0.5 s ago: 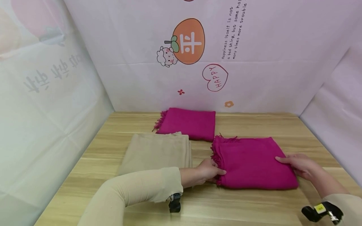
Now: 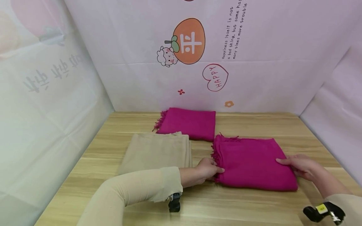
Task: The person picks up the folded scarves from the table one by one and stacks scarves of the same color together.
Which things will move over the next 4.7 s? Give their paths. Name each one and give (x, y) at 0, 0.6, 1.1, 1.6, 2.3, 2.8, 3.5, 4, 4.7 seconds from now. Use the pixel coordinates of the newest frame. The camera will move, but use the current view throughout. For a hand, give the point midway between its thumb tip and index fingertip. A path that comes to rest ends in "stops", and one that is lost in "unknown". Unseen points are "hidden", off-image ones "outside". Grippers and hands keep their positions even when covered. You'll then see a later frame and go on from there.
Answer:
left hand: (227, 172) (226, 171) (225, 169) (222, 155) (200, 120) (177, 113) (170, 116) (169, 119) (171, 121)

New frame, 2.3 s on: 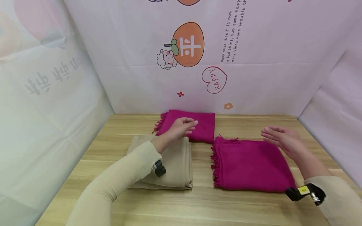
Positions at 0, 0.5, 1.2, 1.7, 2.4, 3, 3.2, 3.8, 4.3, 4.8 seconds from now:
left hand: (200, 121) (177, 115) (169, 118) (169, 120) (171, 123) (171, 123) (171, 123) (171, 123) (170, 121) (169, 119)
right hand: (270, 129) (245, 122) (224, 122) (219, 126) (213, 128) (214, 128) (214, 128) (213, 127) (214, 127) (214, 124)

